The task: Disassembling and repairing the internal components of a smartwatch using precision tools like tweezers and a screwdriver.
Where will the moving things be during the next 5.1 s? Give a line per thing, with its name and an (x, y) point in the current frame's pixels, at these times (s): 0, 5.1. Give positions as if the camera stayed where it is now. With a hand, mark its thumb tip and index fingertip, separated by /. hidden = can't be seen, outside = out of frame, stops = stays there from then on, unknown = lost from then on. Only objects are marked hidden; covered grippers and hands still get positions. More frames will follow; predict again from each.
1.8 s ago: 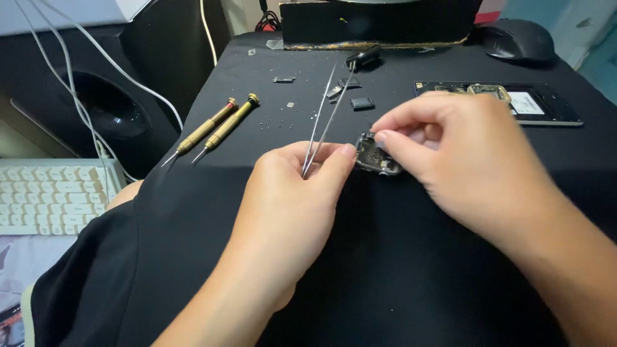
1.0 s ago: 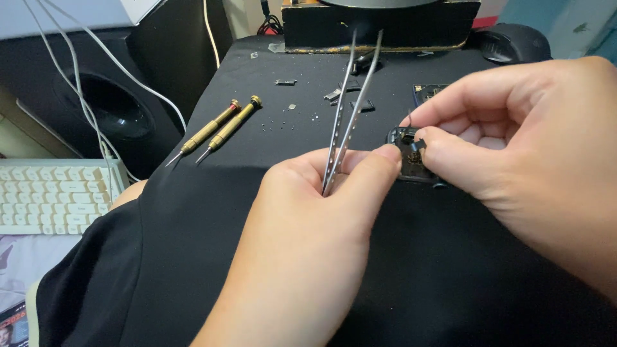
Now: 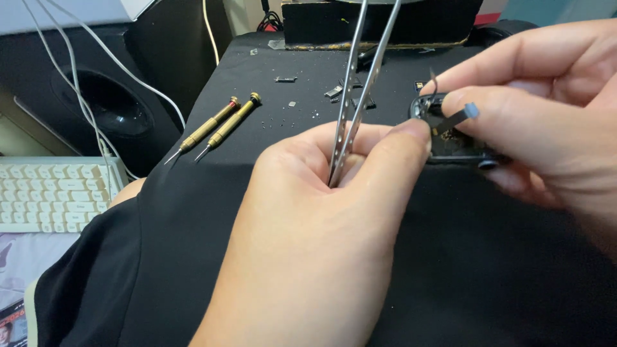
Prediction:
curved metal tweezers: (358, 82) (325, 117)
left hand: (413, 131)/(401, 179) (328, 107)/(320, 141)

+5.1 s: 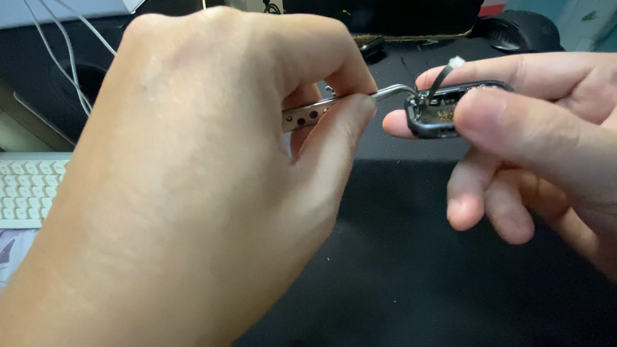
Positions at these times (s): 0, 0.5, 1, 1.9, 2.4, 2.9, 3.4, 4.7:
curved metal tweezers: (333, 108) (324, 119) (329, 121) (328, 123) (327, 132) (327, 129) (329, 129) (338, 118)
opened dark smartwatch case: hidden hidden (447, 129) (461, 136) (454, 145) (454, 144) (455, 149) (456, 139)
left hand: (335, 98)/(327, 133) (319, 99)/(313, 133) (336, 96)/(330, 129) (320, 104)/(318, 133) (319, 106)/(318, 132) (313, 104)/(313, 129) (331, 99)/(328, 123) (304, 114)/(306, 131)

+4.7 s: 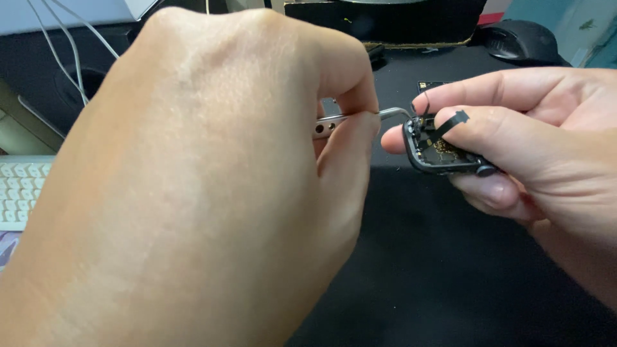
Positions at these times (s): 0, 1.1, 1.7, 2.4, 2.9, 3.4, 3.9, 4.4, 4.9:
curved metal tweezers: (335, 122) (330, 114) (333, 101) (355, 109) (330, 126) (364, 114) (378, 111) (402, 117) (315, 72)
opened dark smartwatch case: (451, 144) hidden hidden (468, 151) (471, 149) (469, 135) (479, 132) (490, 146) (485, 150)
left hand: (302, 119)/(304, 135) (273, 75)/(282, 94) (274, 70)/(287, 88) (280, 91)/(293, 103) (267, 110)/(283, 117) (331, 119)/(338, 123) (339, 125)/(346, 126) (368, 139)/(371, 135) (325, 83)/(336, 86)

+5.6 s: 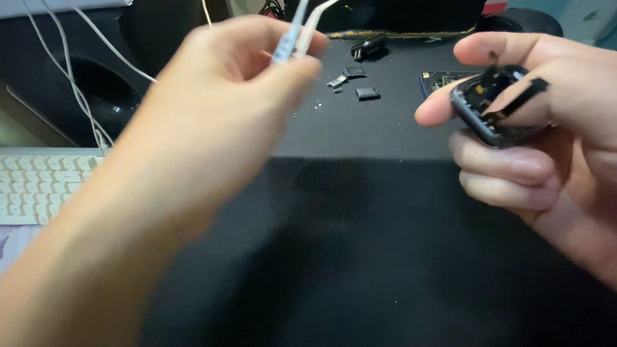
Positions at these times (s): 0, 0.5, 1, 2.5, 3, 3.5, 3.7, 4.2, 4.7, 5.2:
curved metal tweezers: (291, 43) (374, 87) (364, 85) (380, 27) (384, 39) (389, 48) (357, 49) (232, 46) (233, 48) (261, 62)
opened dark smartwatch case: (499, 106) (473, 97) (472, 99) (483, 75) (499, 89) (486, 98) (455, 91) (408, 120) (392, 125) (382, 125)
left hand: (311, 63)/(337, 59) (470, 77)/(444, 63) (447, 102)/(454, 78) (381, 67)/(365, 41) (372, 74)/(359, 53) (361, 81)/(352, 69) (352, 78)/(344, 69) (222, 60)/(248, 59) (227, 59)/(256, 68) (265, 64)/(269, 97)

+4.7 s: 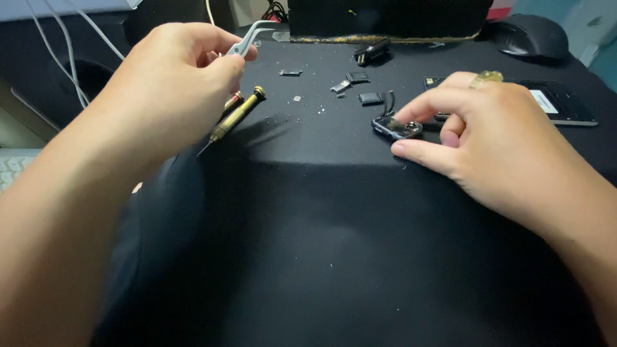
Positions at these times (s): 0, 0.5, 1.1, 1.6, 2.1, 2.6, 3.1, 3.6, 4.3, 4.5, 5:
curved metal tweezers: (238, 49) (266, 63) (246, 62) (249, 83) (231, 54) (277, 53) (313, 62) (266, 52) (337, 93) (327, 107) (309, 103)
opened dark smartwatch case: (396, 127) (386, 128) (388, 126) (386, 127) (388, 127) (388, 127) (388, 126) (389, 126) (384, 127) stops
small gray oblong watch component: (290, 73) (290, 73) (290, 73) (290, 73) (290, 73) (290, 73) (292, 73) (294, 73) (354, 119) (350, 129) (346, 128)
left hand: (232, 60)/(260, 69) (269, 65)/(273, 98) (249, 68)/(257, 77) (253, 89)/(265, 91) (253, 58)/(253, 56) (297, 56)/(290, 58) (331, 76)/(312, 76) (285, 68)/(280, 65) (339, 123)/(333, 128) (341, 131)/(331, 140) (336, 128)/(329, 143)
right hand: (399, 151)/(400, 133) (399, 149)/(421, 116) (401, 148)/(411, 101) (398, 148)/(402, 120) (398, 149)/(410, 99) (400, 148)/(409, 99) (399, 146)/(410, 98) (400, 146)/(408, 103) (395, 148)/(405, 97) (393, 150)/(404, 93) (401, 146)/(371, 84)

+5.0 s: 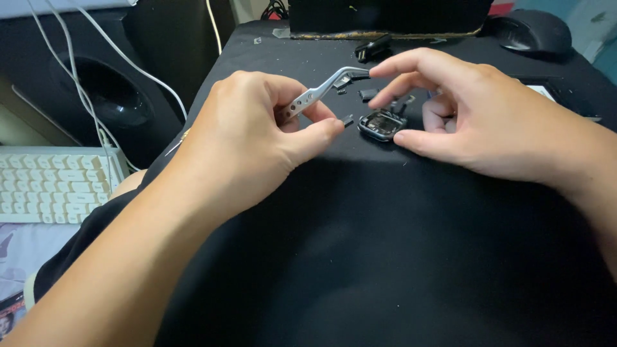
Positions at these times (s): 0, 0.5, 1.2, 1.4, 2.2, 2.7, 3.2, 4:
curved metal tweezers: (308, 97) (321, 98) (313, 117) (310, 120) (312, 118) (291, 101) (299, 106) (314, 111)
opened dark smartwatch case: (382, 124) (382, 133) (384, 139) (383, 140) (375, 132) stops
small gray oblong watch component: (345, 121) (352, 121) (338, 138) (337, 137) (338, 136) (324, 127) (327, 124) (335, 126)
left hand: (336, 123)/(329, 139) (344, 126)/(332, 139) (328, 144)/(312, 153) (332, 144)/(310, 157) (326, 139)/(317, 149) (305, 119)/(302, 132) (313, 127)/(300, 141) (322, 132)/(309, 142)
right hand: (402, 141)/(372, 79) (385, 156)/(388, 101) (383, 158)/(371, 141) (381, 157)/(365, 145) (381, 156)/(372, 140) stops

